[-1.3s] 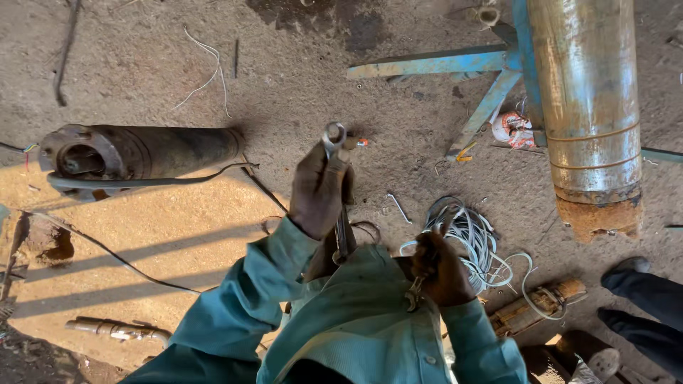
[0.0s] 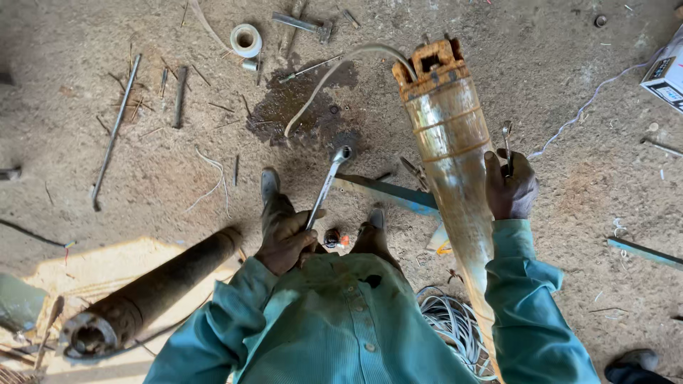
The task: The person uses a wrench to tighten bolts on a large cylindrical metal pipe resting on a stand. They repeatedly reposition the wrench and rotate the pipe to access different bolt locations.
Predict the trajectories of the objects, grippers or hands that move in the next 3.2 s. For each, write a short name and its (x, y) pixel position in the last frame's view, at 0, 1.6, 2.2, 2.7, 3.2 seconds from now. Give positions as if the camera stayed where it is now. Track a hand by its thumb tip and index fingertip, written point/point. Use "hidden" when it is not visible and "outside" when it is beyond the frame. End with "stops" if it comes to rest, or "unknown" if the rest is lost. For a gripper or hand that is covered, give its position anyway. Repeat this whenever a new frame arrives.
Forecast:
long silver offset ring wrench: (322, 197) hidden (382, 133) (395, 120) (397, 119)
bunch of dark steel spanners: (509, 160) hidden hidden (506, 183) (511, 189)
left hand: (311, 233)/(321, 214) (365, 134)/(368, 130) (401, 131)/(395, 137) (411, 123)/(414, 121) (413, 121)/(415, 122)

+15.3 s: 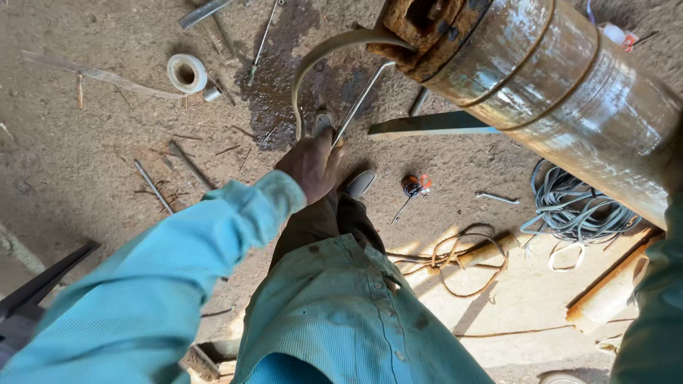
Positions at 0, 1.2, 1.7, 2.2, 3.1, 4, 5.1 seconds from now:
long silver offset ring wrench: (350, 114) (366, 111) (364, 108) (350, 97) (358, 97) (355, 86) (352, 121)
bunch of dark steel spanners: hidden hidden hidden hidden outside (659, 108) (677, 80)
large rusty cylindrical metal pipe: (630, 139) (630, 139) (630, 139) (630, 139) (630, 145) (598, 143) (610, 143)
left hand: (344, 155)/(336, 149) (357, 149)/(355, 128) (343, 157)/(338, 152) (347, 132)/(331, 141) (347, 114)/(341, 124) (329, 148)/(329, 139) (363, 144)/(367, 139)

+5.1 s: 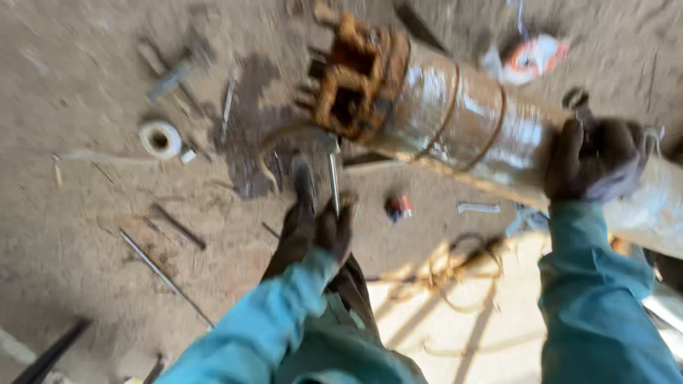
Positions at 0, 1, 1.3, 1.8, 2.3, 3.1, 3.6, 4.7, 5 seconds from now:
long silver offset ring wrench: (334, 190) (327, 184) (309, 190) (330, 184) (352, 155) (340, 171) (335, 176) stops
bunch of dark steel spanners: (589, 119) (564, 144) (543, 145) (575, 150) (582, 106) (576, 114) (533, 114) (541, 121) (538, 117)
large rusty cylindrical metal pipe: (560, 165) (538, 174) (527, 174) (543, 169) (571, 153) (553, 151) (539, 161) (549, 161) (541, 154)
left hand: (348, 208)/(350, 201) (321, 235)/(315, 211) (307, 235)/(299, 204) (327, 212)/(323, 192) (339, 186)/(336, 168) (328, 220)/(318, 212) (328, 213)/(325, 206) (330, 215)/(321, 217) (332, 195)/(329, 192)
right hand: (581, 132)/(592, 143) (554, 157)/(564, 165) (543, 158)/(552, 171) (560, 166)/(571, 163) (573, 116)/(585, 129) (562, 130)/(569, 142) (548, 133)/(551, 128) (541, 130)/(551, 125) (534, 131)/(542, 129)

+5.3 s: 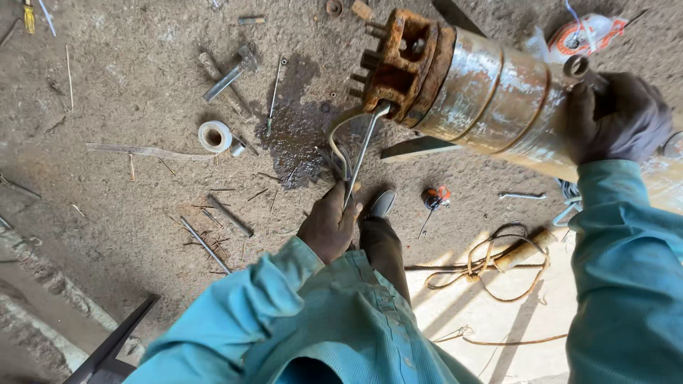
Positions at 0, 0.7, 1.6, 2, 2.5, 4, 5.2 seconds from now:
long silver offset ring wrench: (359, 160) (350, 171) (363, 159) (355, 168) (363, 166) (345, 189) (379, 143)
bunch of dark steel spanners: (596, 83) (560, 82) (575, 78) (557, 81) (569, 80) (544, 99) (605, 60)
large rusty cylindrical metal pipe: (582, 128) (577, 130) (585, 131) (577, 131) (581, 134) (565, 141) (587, 126)
left hand: (362, 201)/(360, 181) (353, 210)/(341, 199) (356, 214)/(350, 213) (360, 204)/(345, 204) (362, 186)/(356, 188) (351, 227)/(340, 232) (376, 163)/(375, 162)
right hand: (579, 105)/(590, 103) (560, 106)/(571, 99) (578, 98)/(583, 89) (553, 96)/(572, 89) (564, 96)/(581, 85) (535, 115)/(556, 99) (593, 89)/(593, 72)

